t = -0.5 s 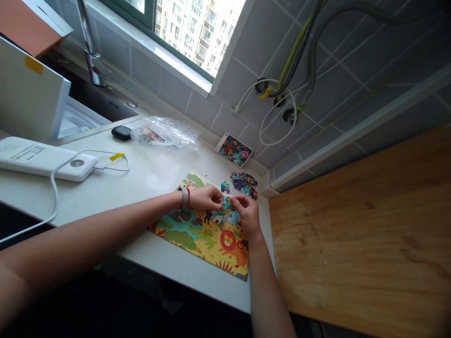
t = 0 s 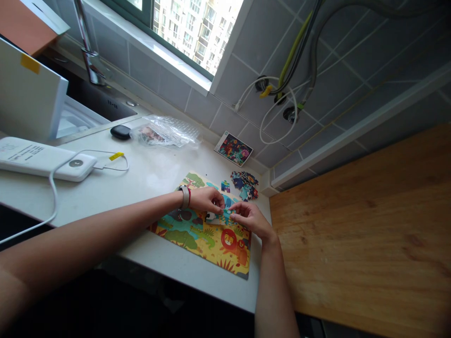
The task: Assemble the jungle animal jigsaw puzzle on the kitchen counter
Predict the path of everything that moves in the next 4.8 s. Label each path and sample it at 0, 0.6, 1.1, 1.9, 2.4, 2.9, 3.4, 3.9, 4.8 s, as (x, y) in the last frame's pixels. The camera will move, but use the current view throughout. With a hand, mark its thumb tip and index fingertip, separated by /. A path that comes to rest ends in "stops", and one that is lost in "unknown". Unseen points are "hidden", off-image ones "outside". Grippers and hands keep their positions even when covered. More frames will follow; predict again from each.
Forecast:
teal and white puzzle section: (225, 212) (225, 225) (227, 232) (240, 262) (242, 266) (242, 266) (238, 265) (237, 264) (240, 267)
left hand: (221, 213)/(220, 213) (222, 220)/(225, 219) (224, 227)/(227, 224) (235, 269)/(234, 267) (234, 274)/(245, 274) (234, 273)/(244, 273) (230, 264)/(240, 255) (231, 270)/(243, 262) (239, 279)/(237, 269)
right hand: (230, 215)/(229, 211) (229, 225)/(230, 223) (235, 199)/(234, 203) (229, 200)/(229, 201) stops

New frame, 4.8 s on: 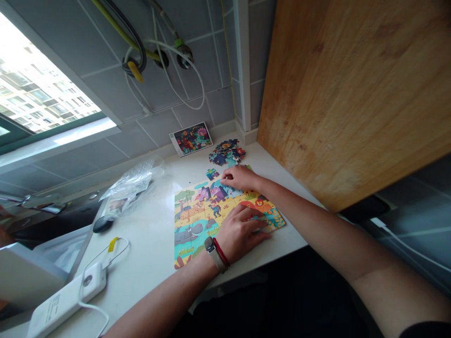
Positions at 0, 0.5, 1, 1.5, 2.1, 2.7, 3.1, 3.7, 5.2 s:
left hand: (273, 235)/(268, 227) (269, 234)/(267, 229) (270, 235)/(266, 230) (270, 233)/(267, 229) (269, 232)/(268, 229) (269, 232)/(269, 229) (269, 232)/(270, 227) (221, 196)/(213, 175) (214, 191)/(216, 187)
right hand: (221, 182)/(222, 182) (221, 182)/(222, 183) (221, 182)/(222, 183) (221, 182)/(222, 183) (221, 182)/(222, 183) (221, 182)/(222, 183) (221, 183)/(222, 182) (221, 183)/(222, 183) (232, 167)/(234, 158)

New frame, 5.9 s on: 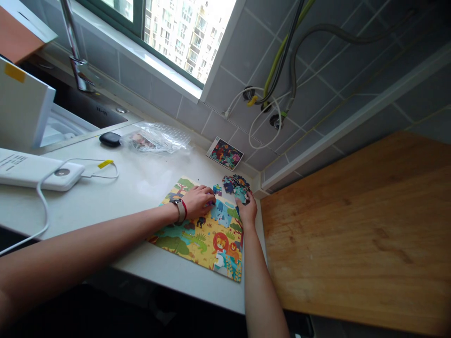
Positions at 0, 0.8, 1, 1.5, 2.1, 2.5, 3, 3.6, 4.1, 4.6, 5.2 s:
light teal puzzle piece: (240, 193) (250, 192) (250, 192) (225, 200) (222, 199) (216, 204) (219, 208) (219, 208) (219, 208) (219, 208) hidden
pink puzzle piece: hidden hidden hidden hidden hidden hidden hidden hidden (239, 195) (246, 195) (217, 217)
left hand: (212, 206)/(214, 204) (212, 204)/(215, 202) (213, 204)/(216, 201) (218, 202)/(223, 194) (217, 193)/(220, 193) (216, 192)/(217, 196) (217, 205)/(218, 202) (215, 223)/(220, 214) (214, 211)/(216, 209) (211, 205)/(214, 204) (217, 211)/(215, 207)
right hand: (237, 198)/(246, 191) (247, 194)/(249, 194) (246, 194)/(250, 196) (219, 207)/(222, 203) (228, 198)/(230, 199) (220, 206)/(222, 217) (238, 200)/(239, 197) (239, 201)/(241, 199) (234, 201)/(237, 197) (246, 194)/(245, 192) (222, 214)/(214, 213)

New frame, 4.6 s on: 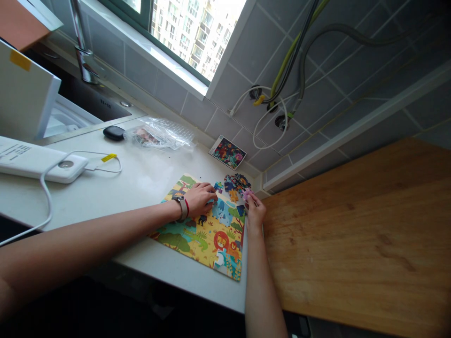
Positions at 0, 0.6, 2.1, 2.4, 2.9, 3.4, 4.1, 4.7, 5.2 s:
pink puzzle piece: (247, 195) (220, 216) (221, 220) stops
left hand: (212, 204)/(216, 203) (218, 209)/(216, 206) (216, 230)/(220, 215) (216, 229)/(220, 215) (217, 227)/(219, 215) (219, 225)/(218, 215) (220, 224)/(219, 215) (217, 209)/(219, 205) (214, 205)/(218, 202)
right hand: (248, 194)/(246, 192) (224, 213)/(215, 211) (233, 198)/(237, 193) (235, 198)/(239, 192) (234, 197)/(238, 193) (237, 198)/(240, 193) (235, 197)/(237, 193) (243, 195)/(240, 191) (229, 198)/(229, 194)

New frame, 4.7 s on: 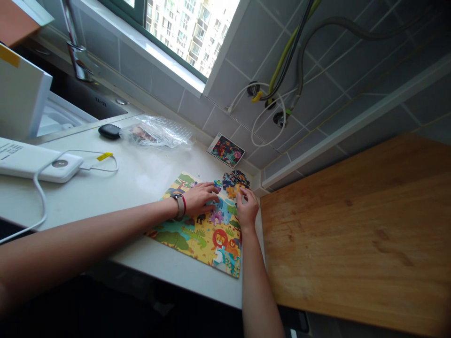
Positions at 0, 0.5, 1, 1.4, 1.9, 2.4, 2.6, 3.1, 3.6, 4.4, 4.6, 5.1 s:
dark blue and teal puzzle piece: (241, 194) (228, 197) (226, 203) (230, 203) (224, 203) (220, 203) (219, 201) (222, 205) stops
left hand: (215, 207)/(218, 203) (212, 203)/(216, 200) (209, 202)/(214, 203) (215, 215)/(216, 204) (212, 223)/(219, 198) (213, 223)/(222, 191) (212, 223)/(222, 196) (213, 223)/(219, 198) (213, 224)/(218, 201) stops
right hand: (241, 193)/(238, 189) (227, 195)/(227, 192) (231, 204)/(238, 196) (224, 205)/(228, 200) (228, 199)/(226, 193) (223, 197)/(221, 197) (222, 196)/(221, 196) (227, 199)/(229, 196) (225, 205)/(224, 204) (218, 212)/(221, 206) stops

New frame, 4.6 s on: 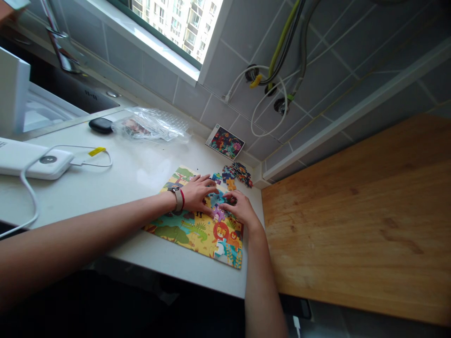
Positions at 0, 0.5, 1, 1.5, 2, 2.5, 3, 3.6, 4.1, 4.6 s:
dark blue and teal puzzle piece: (221, 199) (222, 199) (222, 198) (221, 199) (226, 209) stops
left hand: (214, 216)/(217, 195) (214, 216)/(218, 196) (214, 214)/(216, 203) (213, 212)/(216, 203) (212, 214)/(210, 199) stops
right hand: (218, 205)/(222, 198) (220, 205)/(224, 197) (225, 196)/(225, 197) (224, 196)/(223, 196) (225, 206)/(225, 206) (223, 206)/(226, 206) (223, 206)/(227, 207) (226, 200)/(228, 205) (223, 221)/(228, 209) (222, 217)/(226, 205)

